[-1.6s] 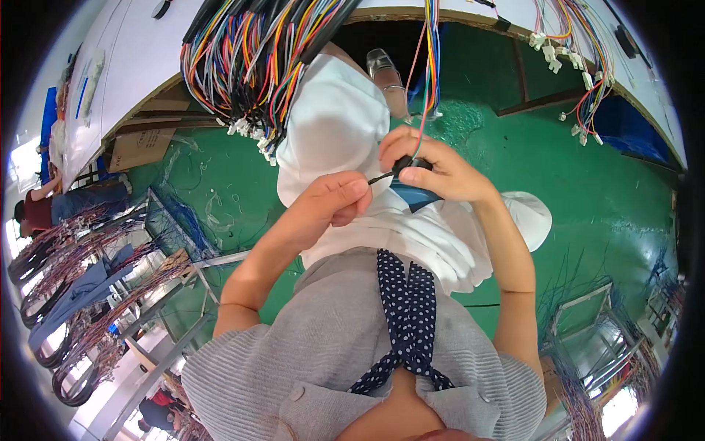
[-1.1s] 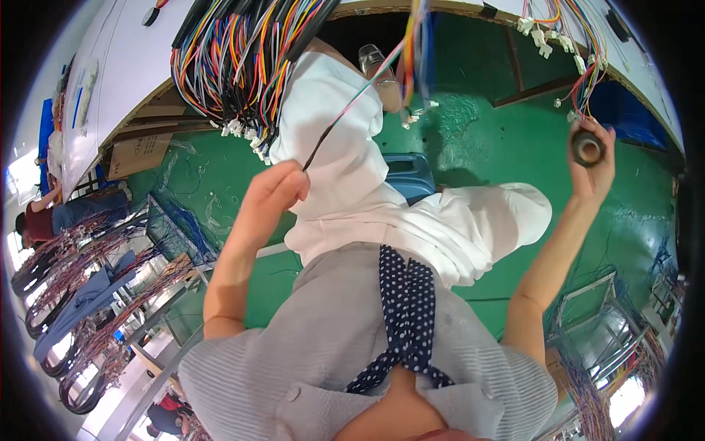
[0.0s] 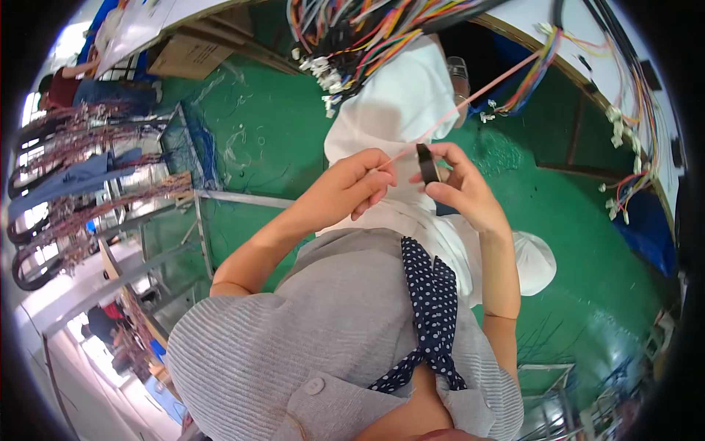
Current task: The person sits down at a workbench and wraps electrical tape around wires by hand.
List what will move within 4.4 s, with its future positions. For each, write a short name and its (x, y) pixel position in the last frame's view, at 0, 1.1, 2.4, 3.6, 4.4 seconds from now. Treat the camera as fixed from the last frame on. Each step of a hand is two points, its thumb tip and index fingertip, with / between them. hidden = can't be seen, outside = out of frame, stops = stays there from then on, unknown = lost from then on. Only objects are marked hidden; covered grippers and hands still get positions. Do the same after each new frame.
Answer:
black electrical tape roll: (426, 165) (405, 169) (416, 169) (436, 161) (466, 180)
multicolored wire harness: (533, 64) (527, 67) (524, 72) (524, 76) (523, 81)
left hand: (388, 176)/(389, 187) (400, 165)/(387, 184) (389, 185)/(389, 207) (409, 192)/(411, 212) (418, 176)/(419, 191)
right hand: (430, 193)/(424, 152) (406, 195)/(402, 134) (411, 193)/(400, 155) (431, 190)/(413, 153) (458, 184)/(438, 137)

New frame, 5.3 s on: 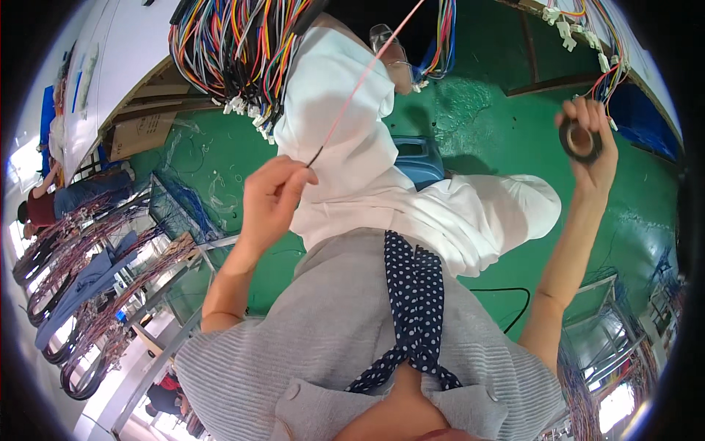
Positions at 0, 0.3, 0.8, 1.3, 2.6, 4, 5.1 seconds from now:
black electrical tape roll: (580, 139) (561, 140) (524, 143) (484, 147) (398, 167) (334, 152) (301, 134)
multicolored wire harness: (430, 22) (451, 30) (460, 42) (448, 38) (404, 22) (362, 30) (372, 13)
left hand: (313, 182)/(318, 183) (288, 133)/(266, 107) (410, 154)/(407, 126) (388, 174)/(382, 177) (318, 161)/(320, 147) (318, 178)/(316, 164) (317, 157)/(313, 157)
right hand: (567, 109)/(553, 110) (440, 93)/(439, 96) (472, 125)/(469, 144) (496, 111)/(469, 126) (406, 186)/(381, 133) (345, 189)/(316, 127) (337, 166)/(303, 93)

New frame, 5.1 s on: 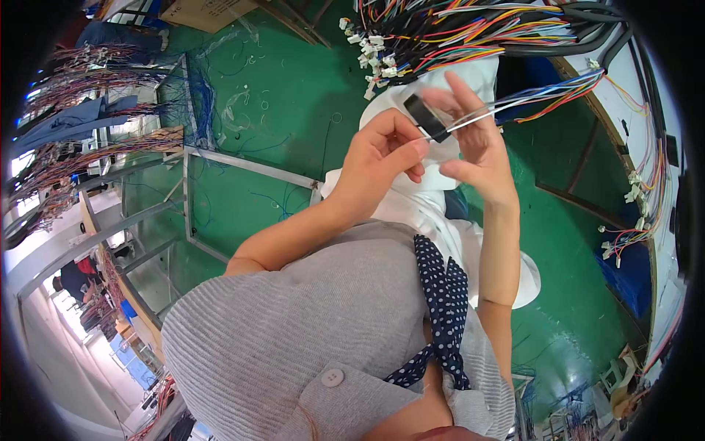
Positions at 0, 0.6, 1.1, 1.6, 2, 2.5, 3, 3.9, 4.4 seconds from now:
black electrical tape roll: (425, 118) (481, 156) (473, 171) (468, 160) (444, 116) (483, 145) (492, 149) (491, 125) (492, 130)
multicolored wire harness: (551, 94) (551, 121) (548, 116) (556, 104) (558, 99) (558, 108) (558, 101) (557, 97) (556, 106)
left hand: (421, 146)/(416, 143) (457, 140)/(452, 164) (455, 162)/(451, 183) (436, 160)/(430, 183) (434, 163)/(433, 184) (463, 147)/(455, 169) (461, 158)/(452, 173) (465, 178)/(456, 178) (464, 178)/(456, 185)
right hand: (443, 167)/(445, 89) (459, 161)/(451, 119) (468, 177)/(464, 135) (462, 171)/(463, 122) (531, 142)/(488, 124) (468, 174)/(468, 139) (489, 167)/(473, 128) (475, 149)/(474, 120) (501, 142)/(473, 94)

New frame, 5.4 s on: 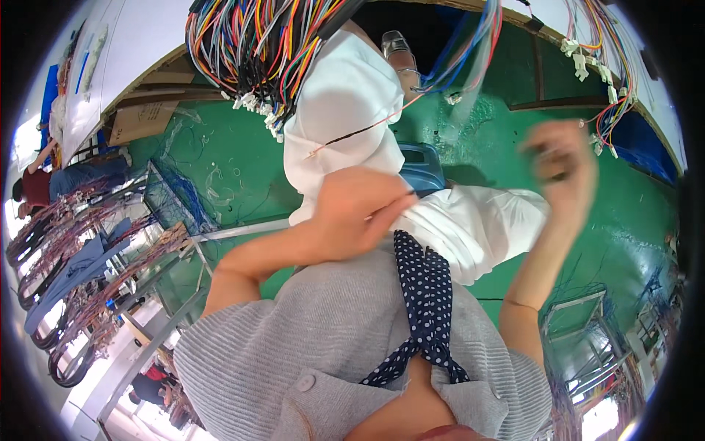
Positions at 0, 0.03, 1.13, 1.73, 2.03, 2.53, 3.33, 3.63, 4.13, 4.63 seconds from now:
black electrical tape roll: (551, 162) (589, 157) (404, 154) (431, 167) (376, 158) (384, 139) (353, 117) (353, 120) (349, 119) (369, 143)
multicolored wire harness: (476, 44) (457, 44) (440, 41) (442, 30) (448, 42) (443, 45) (428, 45) (416, 53) (418, 51) (423, 42)
left hand: (409, 202)/(407, 196) (402, 200)/(402, 193) (353, 149)/(349, 130) (331, 135)/(326, 125) (341, 124)/(336, 117) (338, 110)/(338, 94) (336, 141)/(323, 111) (332, 141)/(327, 120) (337, 129)/(331, 126) (344, 138)/(357, 145)
right hand: (560, 133)/(550, 145) (587, 143)/(577, 150) (388, 172)/(390, 147) (417, 181)/(432, 163) (367, 158)/(382, 138) (370, 152)/(376, 131) (356, 145)/(342, 88) (359, 157)/(342, 91) (358, 158)/(336, 105) (366, 149)/(339, 78)

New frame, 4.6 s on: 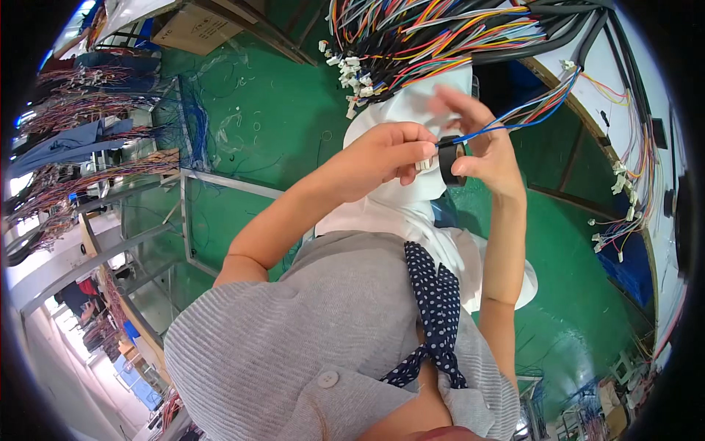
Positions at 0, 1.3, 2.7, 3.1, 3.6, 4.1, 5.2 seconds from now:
black electrical tape roll: (452, 161) (451, 131) (463, 124) (476, 154) (483, 173) (476, 140) (524, 144)
multicolored wire harness: (533, 110) (533, 93) (530, 89) (530, 93) (531, 112) (531, 109) (541, 116)
left hand: (432, 146)/(434, 157) (435, 162)/(421, 179) (459, 166)/(464, 182) (469, 155)/(454, 187) (466, 196)/(453, 213) (462, 195)/(448, 203) (492, 151)/(489, 177)
right hand: (454, 165)/(449, 94) (541, 153)/(475, 127) (483, 153)/(462, 102) (479, 167)/(459, 144) (467, 183)/(469, 135) (488, 152)/(478, 139) (511, 157)/(499, 144)

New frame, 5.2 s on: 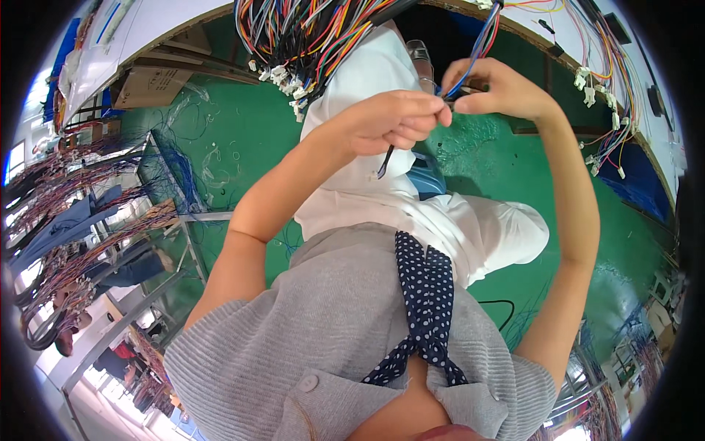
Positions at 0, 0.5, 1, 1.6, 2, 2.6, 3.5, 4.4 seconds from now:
black electrical tape roll: (471, 85) (469, 99) (436, 72) (504, 87) (455, 72) (452, 58) hidden (475, 86)
multicolored wire harness: (477, 50) (483, 46) (476, 38) (477, 44) (481, 36) stops
left hand: (440, 104)/(447, 130) (454, 120)/(457, 147) (450, 120)/(451, 141) (446, 118)/(443, 137) (454, 123)/(452, 141) (472, 93)/(489, 113) (464, 90)/(465, 101) (457, 67)/(456, 92)
right hand: (461, 103)/(447, 94) (470, 129)/(441, 99) (448, 110)/(416, 48) (489, 82)/(477, 84) (456, 84)/(440, 72) (490, 53)/(467, 50) (471, 81)/(471, 76) (468, 67)/(473, 72)

